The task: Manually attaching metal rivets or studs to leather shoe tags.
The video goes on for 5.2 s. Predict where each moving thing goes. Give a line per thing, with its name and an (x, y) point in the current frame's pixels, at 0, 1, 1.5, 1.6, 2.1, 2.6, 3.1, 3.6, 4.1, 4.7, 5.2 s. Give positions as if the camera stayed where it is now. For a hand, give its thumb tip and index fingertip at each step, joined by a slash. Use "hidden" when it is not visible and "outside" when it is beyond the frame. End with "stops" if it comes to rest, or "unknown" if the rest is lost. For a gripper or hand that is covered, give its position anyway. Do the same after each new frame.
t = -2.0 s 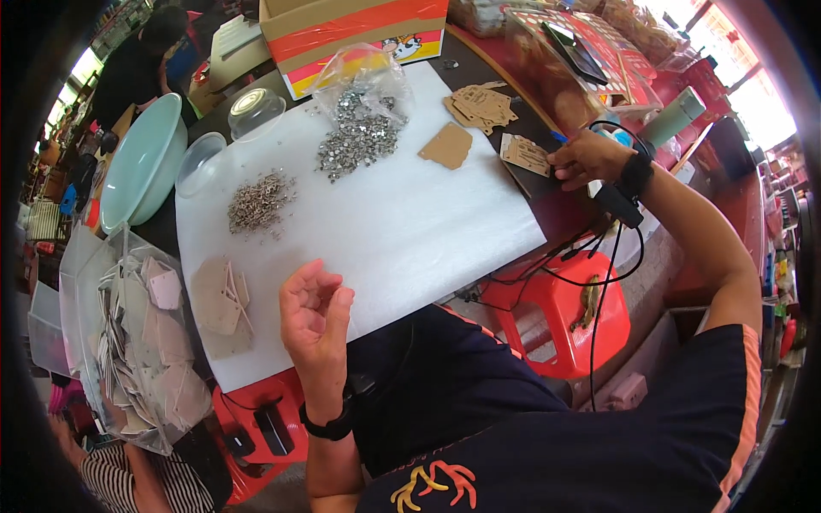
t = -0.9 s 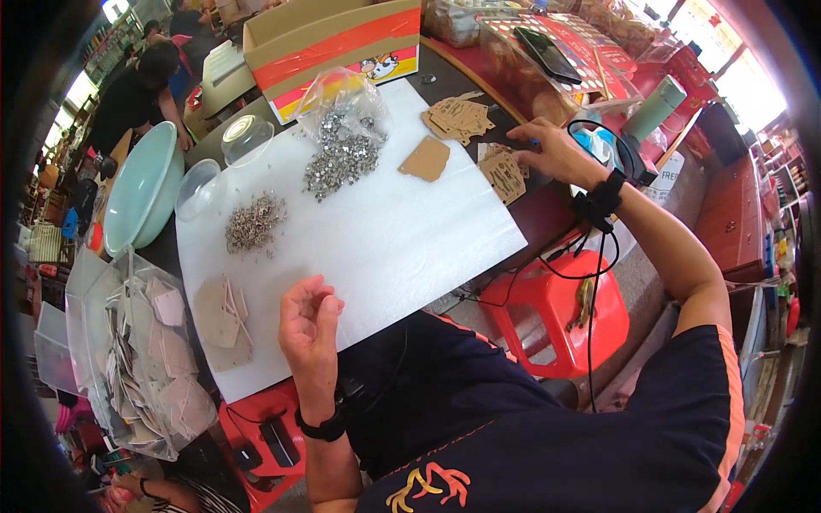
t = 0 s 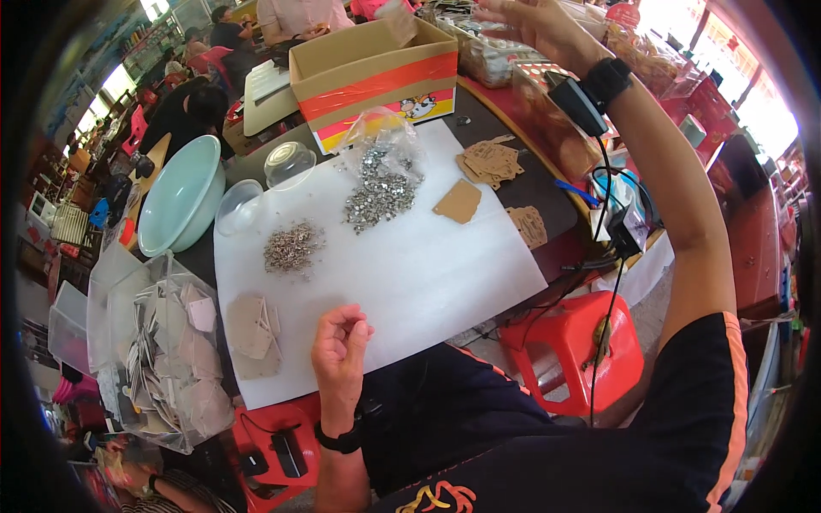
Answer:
brown printed leather tag: (527, 227) (526, 227) (533, 196) (494, 212) (310, 340) (272, 383) (264, 397) (262, 398) (269, 358) (305, 315) (318, 327)
grey tag backing piece: (248, 323) (248, 323) (248, 323) (248, 323) (248, 323) (248, 323) (247, 322) (259, 317) (290, 297) (315, 296) (328, 304)
left hand: (362, 323)/(358, 310) (362, 509)/(399, 501) (349, 507)/(357, 501) (351, 508)/(346, 494) (346, 359)/(314, 321) (279, 388)/(272, 361) (266, 401)/(262, 381) (266, 398)/(265, 377) (269, 360)/(275, 336) (310, 333)/(306, 311) (311, 330)/(307, 307)
right hand: (497, 5)/(483, 2) (546, 221)/(538, 193) (555, 168)/(552, 161) (539, 171)/(530, 157) (372, 305)/(357, 267) (307, 363)/(303, 354) (263, 320)/(242, 299) (271, 309)/(270, 296) (321, 307)/(319, 311) (355, 283)/(365, 282) (352, 277)/(355, 276)

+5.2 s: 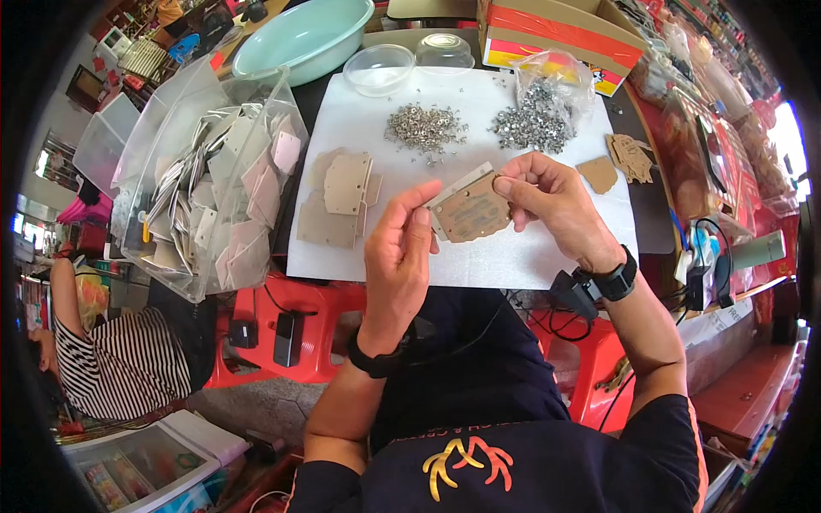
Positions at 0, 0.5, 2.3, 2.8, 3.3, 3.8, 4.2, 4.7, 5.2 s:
brown printed leather tag: (471, 209) (466, 207) (466, 190) (489, 201) (514, 208) (491, 204) (487, 207) (479, 207) (477, 201)
grey tag backing piece: (459, 196) (459, 196) (460, 186) (464, 211) (491, 213) (479, 202) (477, 202) stops
left hand: (431, 213)/(436, 188) (445, 213)/(441, 188) (443, 204)/(446, 198) (455, 213)/(470, 203) (472, 223)/(479, 199) (460, 216)/(464, 191) (452, 213)/(451, 194) (438, 208)/(442, 190) (437, 200)/(435, 186)
right hand: (503, 181)/(500, 183) (492, 180)/(496, 181) (504, 173)/(494, 168) (520, 179)/(500, 183) (535, 183)/(496, 180) (522, 187)/(501, 188) (520, 193)/(502, 190) (515, 203)/(500, 203) (511, 207)/(495, 202)

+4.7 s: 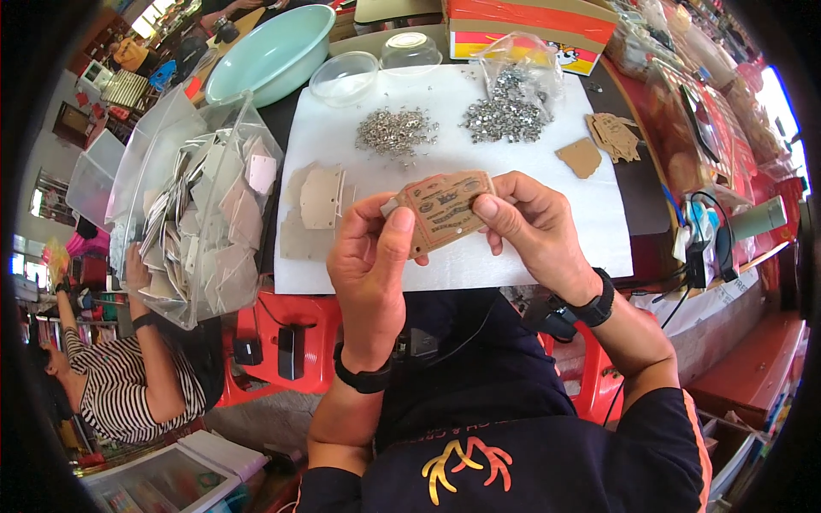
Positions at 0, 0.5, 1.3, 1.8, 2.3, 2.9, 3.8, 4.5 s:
brown printed leather tag: (445, 210) (443, 204) (475, 201) (467, 198) (457, 202) (455, 213) (425, 221) (420, 218)
grey tag backing piece: (430, 208) (428, 203) (440, 212) (431, 208) (432, 193) (430, 205) (409, 216) (400, 216)
left hand: (401, 217)/(405, 198) (399, 209)/(398, 194) (416, 213)/(429, 190) (415, 215)/(426, 190) (414, 214)/(415, 187) (415, 214)/(414, 194) (373, 211)/(387, 203) (393, 214)/(396, 195)
right hand: (483, 202)/(471, 202) (479, 207)/(465, 201) (507, 185)/(480, 199) (503, 184)/(480, 198) (491, 191)/(475, 192) (488, 169)/(463, 204) (473, 182)/(435, 194) (468, 179)/(424, 205)

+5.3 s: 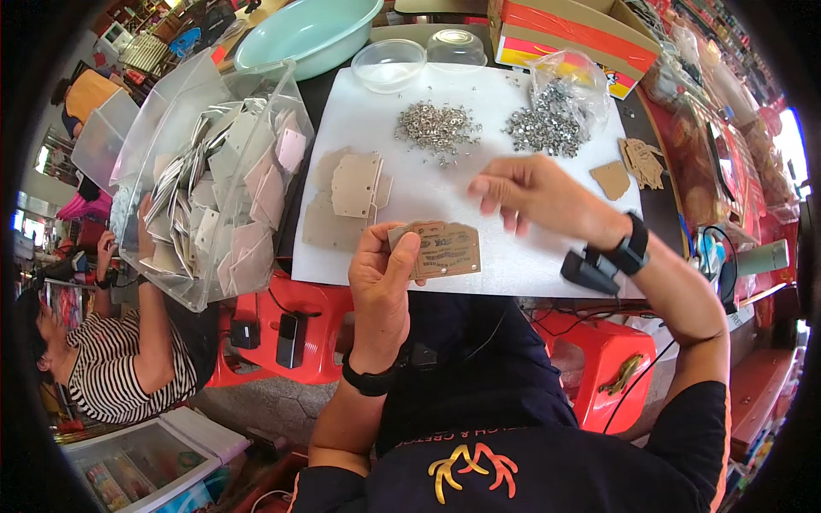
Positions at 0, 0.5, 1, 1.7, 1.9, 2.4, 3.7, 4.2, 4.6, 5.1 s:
brown printed leather tag: (444, 250) (445, 253) (450, 247) (494, 241) (512, 249) (521, 269) (521, 262) (519, 261) (519, 251) (516, 243)
grey tag backing piece: (426, 246) (430, 247) (434, 242) (476, 231) (500, 236) (513, 254) (511, 247) (508, 245) (500, 231) (500, 222)
small metal rivet: hidden (468, 151) (486, 173) (485, 194) (493, 213) (508, 230) (511, 228) (512, 226) (511, 220) (508, 211)
left hand: (409, 238)/(406, 230) (415, 243)/(412, 232) (422, 236)/(420, 227) (472, 226)/(468, 216) (491, 237)/(488, 225) (505, 254)/(496, 234) (509, 248)/(503, 229) (506, 245)/(497, 229) (504, 232)/(493, 222) (489, 213)/(496, 213)
right hand: (479, 183)/(481, 205) (476, 151)/(477, 148) (499, 173)/(501, 172) (496, 189)/(496, 191) (503, 213)/(501, 218) (519, 234)/(514, 238) (526, 230)/(517, 237) (525, 232)/(517, 236) (522, 234)/(512, 229) (519, 222)/(511, 215)

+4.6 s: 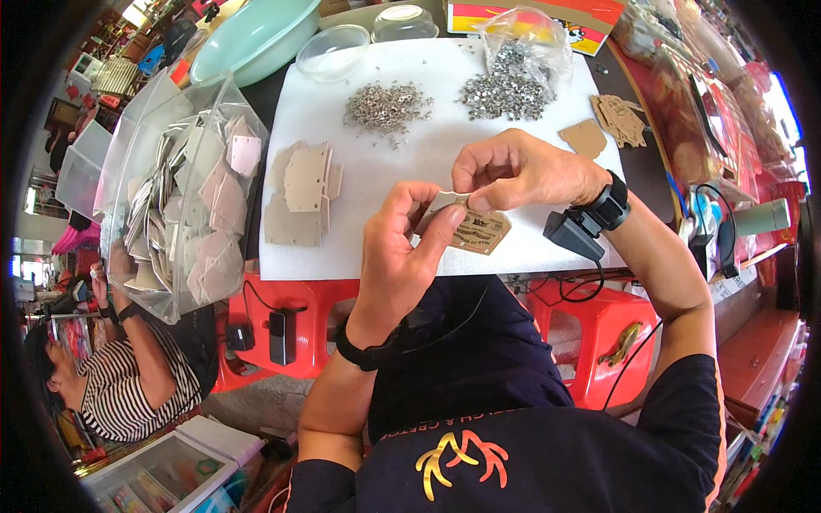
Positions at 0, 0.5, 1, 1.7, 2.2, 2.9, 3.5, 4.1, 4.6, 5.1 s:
brown printed leather tag: (475, 228) (469, 221) (468, 215) (455, 207) (466, 208) (464, 207) (454, 200) (457, 204) (460, 195) (527, 198)
grey tag backing piece: (452, 209) (451, 199) (452, 200) hidden hidden hidden hidden (435, 196) (430, 186) (436, 182)
small metal rivet: (463, 196) (459, 186) (455, 183) (448, 178) (447, 177) (447, 176) (447, 172) (448, 172) (453, 161) (501, 148)
left hand: (455, 210)/(444, 201) (436, 192)/(448, 191) (433, 187)/(442, 180) (426, 179)/(440, 179) (429, 188)/(440, 185) (430, 182)/(443, 175) (424, 176)/(439, 171) (423, 174)/(441, 177) (417, 160)/(432, 165) (396, 159)/(412, 163)
right hand: (476, 210)/(466, 205) (471, 198)/(464, 190) (469, 190)/(460, 188) (458, 178)/(452, 177) (459, 181)/(453, 180) (462, 183)/(451, 182) (461, 175)/(454, 173) (462, 174)/(452, 174) (463, 172)/(461, 163) (505, 154)/(504, 146)

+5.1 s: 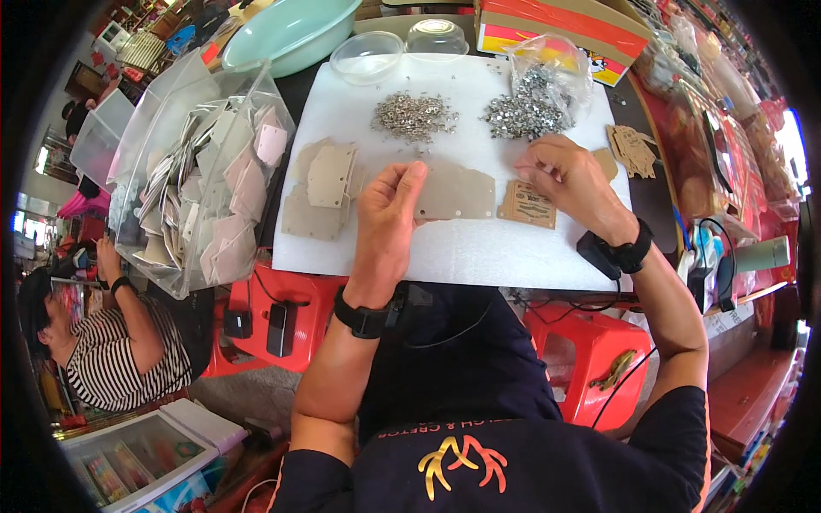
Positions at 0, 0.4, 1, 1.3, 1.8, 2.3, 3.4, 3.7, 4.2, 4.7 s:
grey tag backing piece: (455, 192) (483, 214) (493, 204) (485, 194) (482, 198) (437, 263) (492, 245) (492, 246) (492, 243) (498, 234)
small metal rivet: (518, 167) hidden hidden hidden hidden (490, 171) (482, 205) (485, 205) (484, 199) hidden
left hand: (420, 166)/(434, 172) (449, 176)/(462, 183) (465, 168)/(469, 176) (458, 159)/(462, 166) (460, 166)/(466, 162) (415, 253)/(418, 236) (475, 220)/(474, 214) (479, 219)/(472, 218) (480, 212)/(470, 211) (487, 206)/(476, 205)
right hand: (522, 173)/(521, 166) (491, 185)/(477, 193) (483, 169)/(469, 177) (483, 166)/(469, 173) (480, 166)/(467, 169) (497, 167)/(500, 161) (494, 209)/(492, 218) (496, 209)/(494, 218) (496, 203)/(490, 213) (502, 197)/(492, 205)

